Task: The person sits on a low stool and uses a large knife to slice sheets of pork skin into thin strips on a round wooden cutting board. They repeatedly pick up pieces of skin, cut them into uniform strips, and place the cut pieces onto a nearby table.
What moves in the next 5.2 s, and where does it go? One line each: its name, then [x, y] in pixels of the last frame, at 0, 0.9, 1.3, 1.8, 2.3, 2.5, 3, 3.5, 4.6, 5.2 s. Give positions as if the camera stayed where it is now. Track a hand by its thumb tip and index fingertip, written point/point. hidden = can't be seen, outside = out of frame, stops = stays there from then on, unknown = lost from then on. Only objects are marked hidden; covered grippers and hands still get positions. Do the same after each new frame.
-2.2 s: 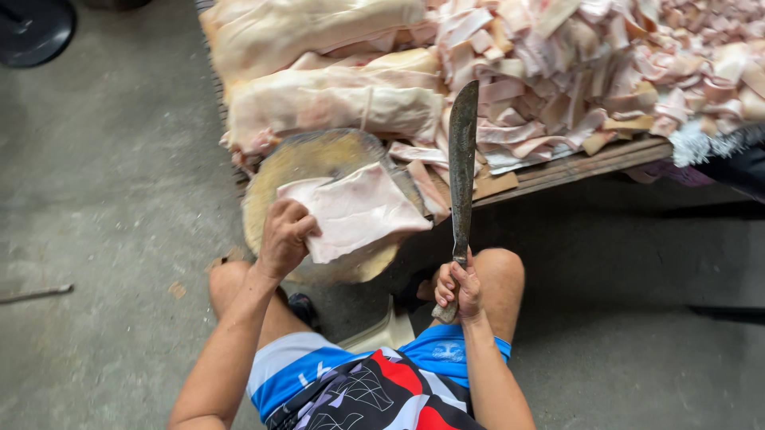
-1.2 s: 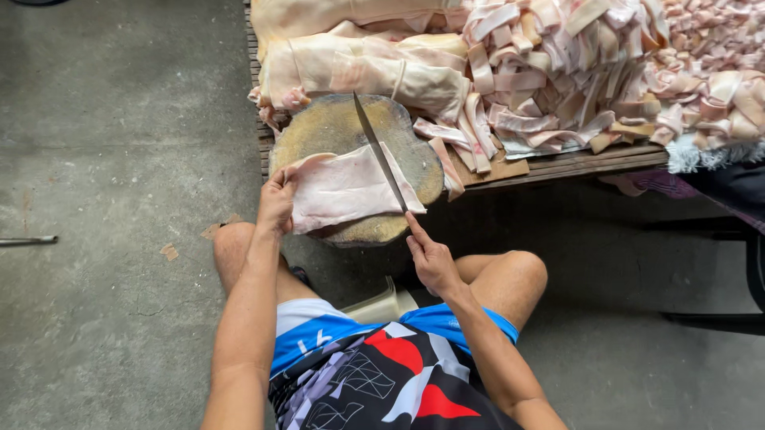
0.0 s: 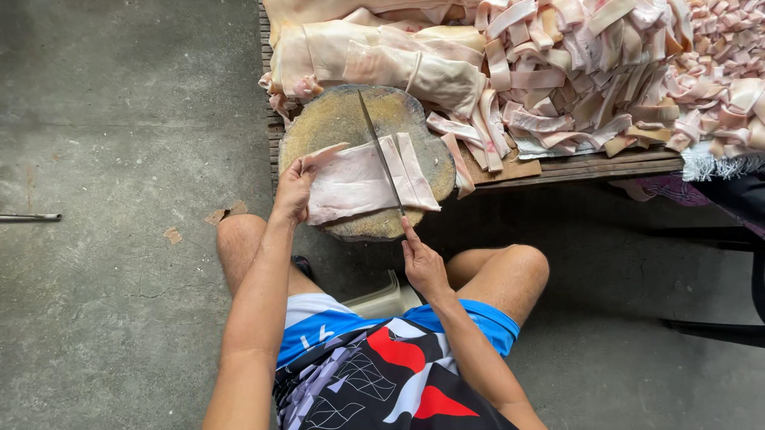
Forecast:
large long-bladed knife: [387, 173] [405, 178] [407, 208] [398, 183] [386, 159] [508, 142] [393, 184] [403, 172] [529, 177] [546, 176]
rectangular pork skin sheet: [356, 182] [353, 181] [348, 183] [347, 190] [351, 186] [351, 189] [334, 180] [355, 180] [363, 158] [363, 158]
bunch of long pork skin strips: [414, 172] [414, 172] [414, 172] [414, 172] [414, 172] [414, 172] [414, 172] [414, 172] [455, 160] [531, 45]
left hand: [317, 169]/[321, 160] [312, 168]/[315, 161] [313, 166]/[316, 159] [314, 178]/[316, 168] [317, 172]/[318, 161] [318, 175]/[319, 161] [304, 171]/[302, 163] [330, 178]/[321, 169] [427, 178]/[458, 164] [498, 92]/[499, 61]
right hand: [403, 243]/[404, 216] [423, 245]/[426, 216] [428, 274]/[429, 244] [416, 251]/[420, 222] [413, 247]/[416, 212] [456, 263]/[465, 249] [421, 249]/[424, 221] [404, 238]/[419, 209] [515, 238]/[515, 214] [518, 240]/[519, 214]

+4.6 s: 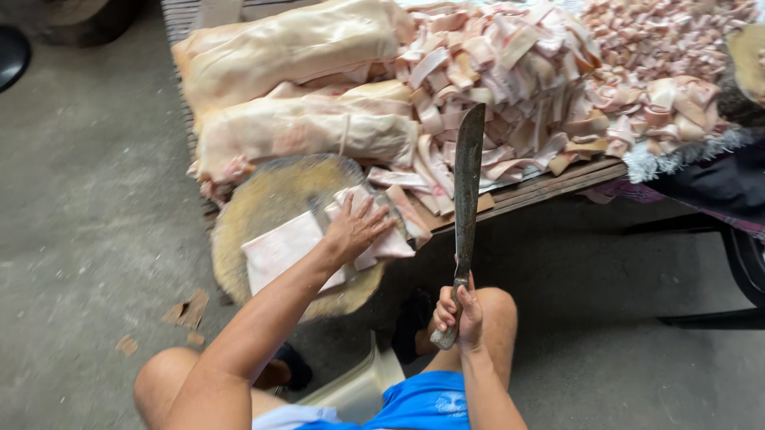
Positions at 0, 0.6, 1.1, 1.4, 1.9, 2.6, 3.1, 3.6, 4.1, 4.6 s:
large long-bladed knife: [464, 221] [479, 217] [361, 249] [313, 236] [355, 178] [336, 242] [298, 235] [299, 252] [294, 217] [275, 226]
rectangular pork skin sheet: [285, 251] [285, 251] [283, 263] [279, 261] [273, 261] [269, 274] [267, 270] [262, 272] [249, 263] [249, 263]
bunch of long pork skin strips: [377, 229] [414, 120] hidden hidden hidden hidden hidden hidden hidden hidden
left hand: [369, 238]/[396, 217] [410, 150]/[405, 121] [266, 251]/[250, 241] [262, 245]/[253, 248] [253, 244]/[249, 236] [257, 246]/[254, 239] [253, 257]/[248, 244] [262, 267]/[257, 248] [254, 266]/[252, 263] [262, 250]/[256, 237]
right hand: [463, 286]/[460, 258] [466, 288]/[464, 258] [383, 317]/[387, 283] [353, 319]/[351, 287] [380, 342]/[382, 308] [355, 312]/[356, 280] [346, 319]/[340, 284] [335, 314]/[328, 285] [342, 333]/[339, 294] [323, 296]/[317, 267]

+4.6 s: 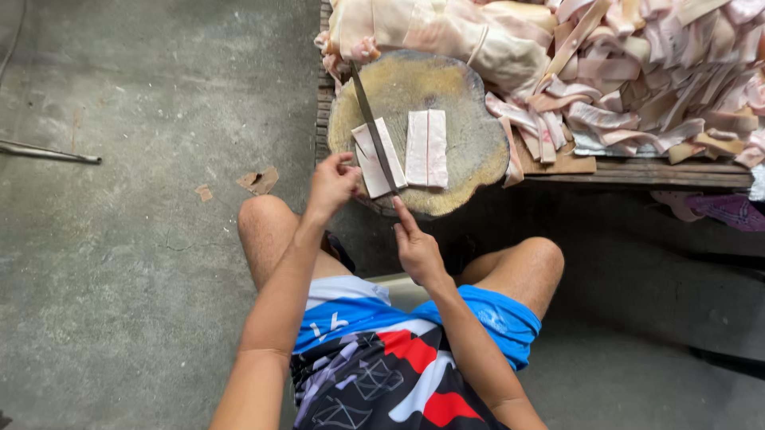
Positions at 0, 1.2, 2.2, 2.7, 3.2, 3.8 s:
large long-bladed knife: [379, 149] [481, 195] [528, 184] [487, 192] [568, 174] [449, 176]
rectangular pork skin sheet: [378, 158] [447, 125] hidden hidden hidden hidden
long notched pork skin sheet: [478, 44] [478, 44] [478, 44] [455, 72] outside [414, 146]
left hand: [356, 170]/[352, 157] [416, 181]/[427, 138] [404, 145]/[390, 124] [428, 99]/[424, 82] outside [334, 190]/[336, 182]
right hand: [401, 230]/[403, 202] [482, 247]/[485, 230] [511, 236]/[523, 223] [481, 242]/[490, 225] [539, 242]/[552, 218] [457, 248]/[466, 218]

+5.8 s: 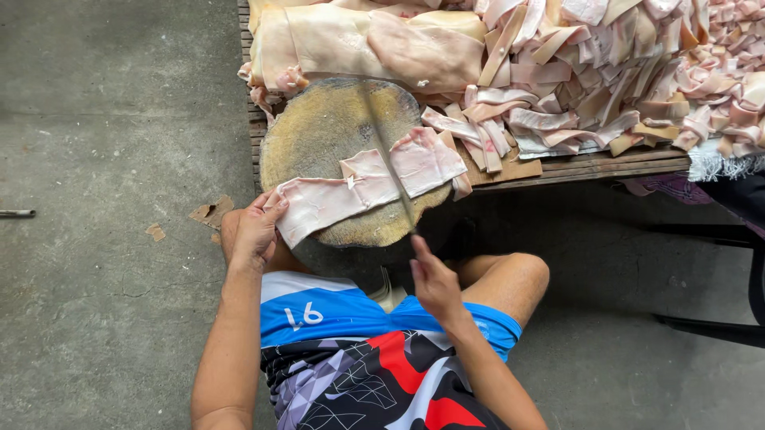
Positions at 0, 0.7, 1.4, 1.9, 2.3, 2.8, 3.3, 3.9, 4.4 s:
large long-bladed knife: [396, 179] [373, 189] [390, 176] [382, 192] [366, 194] [354, 192] [383, 186] [371, 194] [384, 187]
long notched pork skin sheet: [347, 193] [335, 204] [327, 195] [339, 199] stops
left hand: [285, 201]/[285, 187] [291, 205]/[291, 191] [301, 202]/[286, 181] [339, 169]/[336, 160] [331, 172]/[329, 165] [327, 180]/[328, 172] [318, 186]/[320, 175] [322, 186]/[318, 182] [325, 178]/[320, 178]
right hand: [414, 262]/[418, 239] [396, 266]/[399, 234] [410, 253]/[416, 222] [398, 282]/[406, 248] [391, 274]/[395, 245] [393, 273]/[390, 245] [404, 260]/[408, 230] [400, 268]/[401, 238] [406, 265]/[409, 232]

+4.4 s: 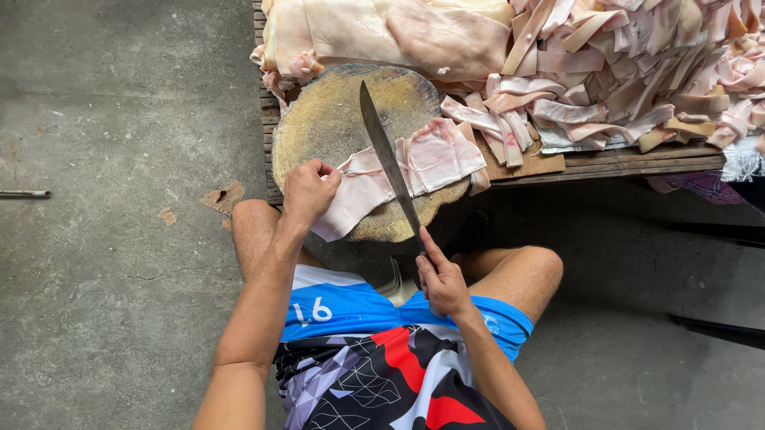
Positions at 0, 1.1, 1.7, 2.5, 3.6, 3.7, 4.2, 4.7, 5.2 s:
large long-bladed knife: [397, 182] [366, 173] [378, 180] [410, 149] [407, 179] [400, 174] [400, 180] [418, 149] [394, 176]
left hand: [336, 171]/[332, 172] [339, 163]/[339, 167] [335, 162]/[335, 166] [334, 170]/[330, 170] [324, 201]/[319, 196] [325, 201]/[320, 194] [318, 196]/[305, 181] [323, 188]/[319, 178] [329, 181]/[329, 169]
right hand: [418, 262]/[422, 229] [394, 259]/[395, 227] [396, 261]/[401, 231] [433, 291]/[446, 270] [422, 265]/[430, 234] [422, 274]/[428, 242] [424, 263]/[428, 233] [425, 296]/[442, 285] [412, 258]/[418, 228]

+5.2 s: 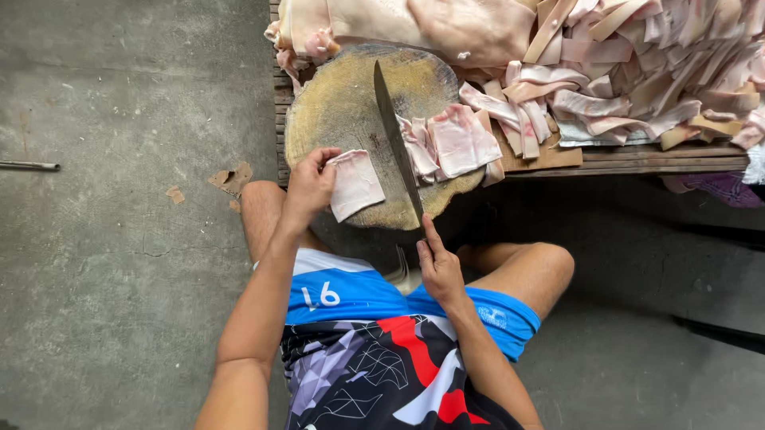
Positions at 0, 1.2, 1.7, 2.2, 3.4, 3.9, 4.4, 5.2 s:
large long-bladed knife: [404, 165] [379, 169] [399, 137] [380, 165] [460, 180] [436, 177] [426, 162] [400, 173]
square pink pork skin piece: [465, 140] [465, 140] [465, 140] [465, 140] [396, 56] [365, 183] [372, 172] [373, 175]
bunch of short pork skin strips: [417, 148] [417, 148] [417, 148] [417, 148] [417, 148] [435, 146] [482, 111] [482, 111]
left hand: [337, 168]/[338, 155] [333, 173]/[331, 167] [317, 170]/[317, 161] [331, 165]/[322, 154] [336, 60]/[327, 51] [333, 168]/[328, 155] [340, 161]/[342, 157] [352, 152]/[345, 150]
right hand: [419, 250]/[426, 219] [410, 268]/[410, 243] [433, 266]/[440, 233] [411, 249]/[413, 221] [456, 255]/[465, 227] [458, 246]/[463, 218] [444, 251]/[453, 218] [419, 255]/[428, 224]

